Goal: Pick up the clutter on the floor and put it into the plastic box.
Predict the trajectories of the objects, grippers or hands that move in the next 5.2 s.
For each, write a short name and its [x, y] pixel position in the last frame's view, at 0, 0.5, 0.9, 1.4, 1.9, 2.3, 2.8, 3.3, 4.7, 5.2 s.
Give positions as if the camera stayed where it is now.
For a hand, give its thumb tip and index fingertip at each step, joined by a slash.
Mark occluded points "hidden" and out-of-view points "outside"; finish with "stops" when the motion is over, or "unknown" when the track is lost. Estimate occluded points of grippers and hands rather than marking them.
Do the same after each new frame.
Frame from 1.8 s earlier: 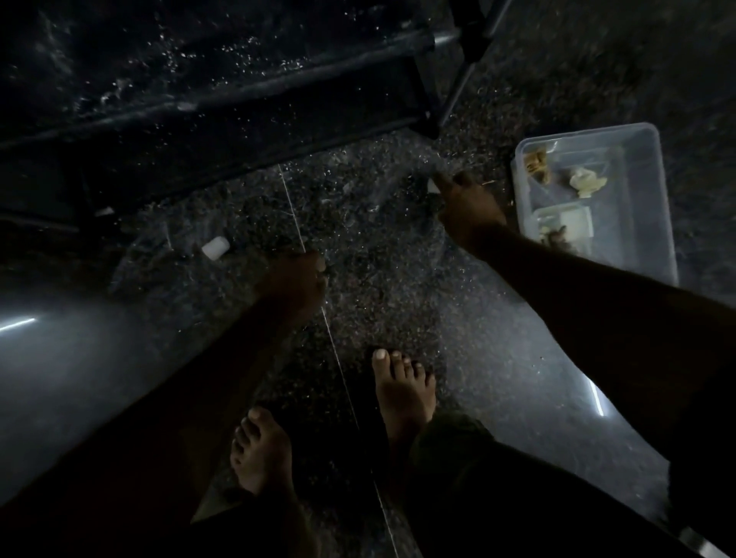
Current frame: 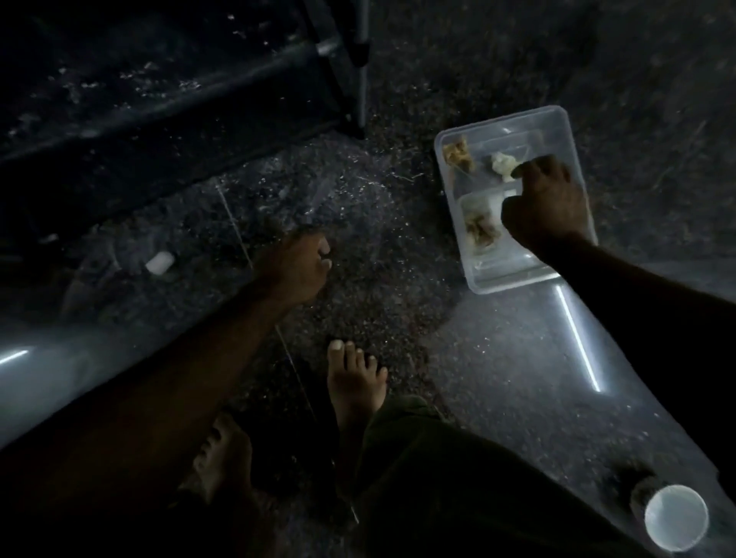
white cylindrical cap: [160, 262] [160, 262] [160, 262] [165, 259] [190, 246] [261, 211] [442, 177] [519, 187] [535, 167] hidden
small dark scrap: hidden hidden hidden hidden [275, 232] [342, 194] [548, 195] [555, 196] hidden hidden
left hand: [327, 263]/[322, 256] [217, 270]/[217, 262] [201, 273]/[201, 276] [170, 262]/[158, 261] [194, 242]/[190, 246] [267, 214]/[257, 205] [448, 193]/[445, 169] [521, 191]/[521, 174] [448, 201]/[443, 193] [448, 202]/[443, 196]
right hand: [517, 205]/[520, 174] [307, 215]/[295, 199] unknown

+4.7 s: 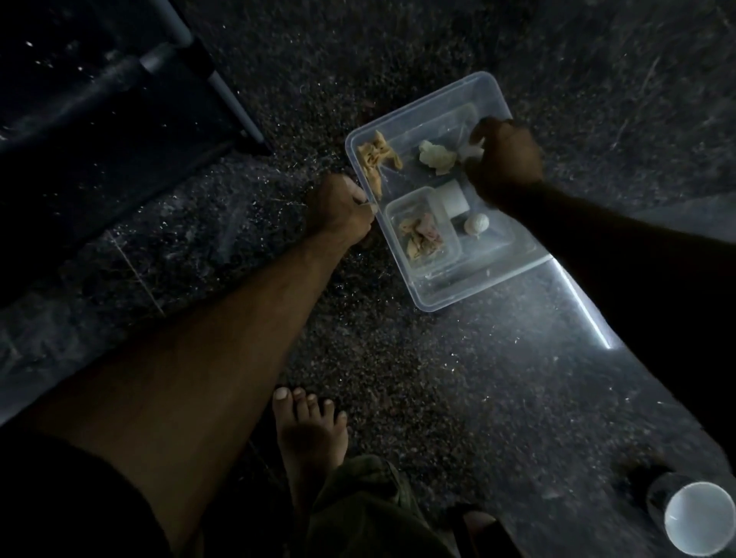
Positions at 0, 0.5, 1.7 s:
white cylindrical cap: [470, 152] hidden [448, 193]
left hand: [377, 209]/[367, 203] [377, 210]/[370, 205] [371, 226]/[368, 227]
right hand: [474, 154]/[475, 134] [456, 196]/[446, 170] [533, 191]/[525, 198]

